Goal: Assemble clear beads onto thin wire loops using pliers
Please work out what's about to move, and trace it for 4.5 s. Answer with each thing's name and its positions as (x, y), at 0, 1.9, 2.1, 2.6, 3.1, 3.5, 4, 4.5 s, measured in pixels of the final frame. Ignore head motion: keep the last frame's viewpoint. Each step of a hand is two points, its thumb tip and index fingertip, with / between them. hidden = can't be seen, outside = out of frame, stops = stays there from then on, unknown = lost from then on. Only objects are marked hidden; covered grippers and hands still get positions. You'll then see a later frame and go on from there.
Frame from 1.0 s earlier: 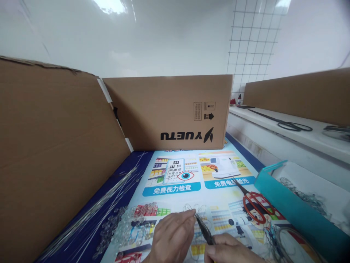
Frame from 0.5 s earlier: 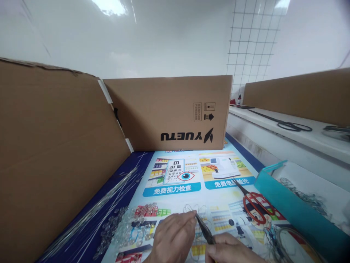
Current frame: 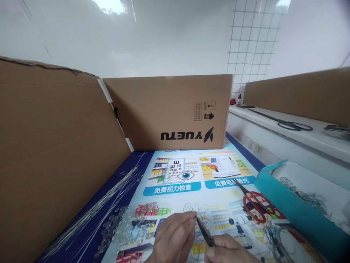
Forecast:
needle-nose pliers with yellow-black handles: (207, 235) hidden (210, 237) (212, 234) (212, 232) (222, 202) (217, 196) (219, 192)
left hand: (190, 225)/(195, 225) (188, 225)/(192, 224) (187, 224)/(192, 223) (189, 222)/(192, 226) (191, 215)/(192, 220) (187, 204)/(190, 209) (191, 202)/(192, 205) (192, 208)/(196, 209)

